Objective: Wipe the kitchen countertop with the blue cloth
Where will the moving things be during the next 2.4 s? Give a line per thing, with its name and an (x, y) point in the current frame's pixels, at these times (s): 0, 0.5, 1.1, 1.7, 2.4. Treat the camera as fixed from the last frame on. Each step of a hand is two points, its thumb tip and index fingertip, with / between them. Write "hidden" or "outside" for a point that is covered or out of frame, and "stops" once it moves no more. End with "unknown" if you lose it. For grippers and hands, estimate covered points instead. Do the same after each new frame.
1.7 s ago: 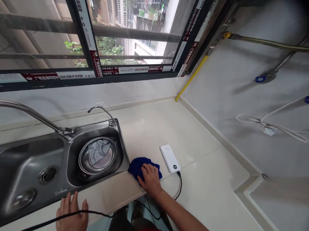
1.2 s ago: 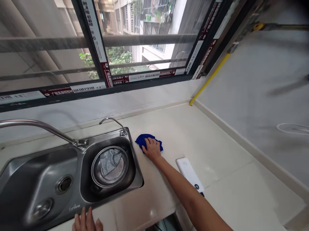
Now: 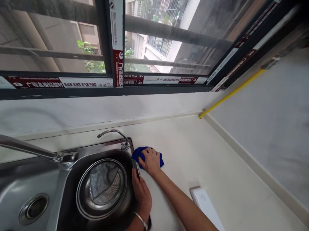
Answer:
blue cloth: (147, 157) (142, 144) (139, 149) (164, 139) (243, 198)
left hand: (140, 178)/(135, 170) (142, 177)/(136, 169) (142, 177)/(136, 169) (142, 175)/(134, 167) (152, 154)/(148, 146)
right hand: (140, 157)/(141, 154) (133, 148)/(132, 142) (130, 155)/(129, 150) (157, 140)/(157, 134) (235, 194)/(234, 184)

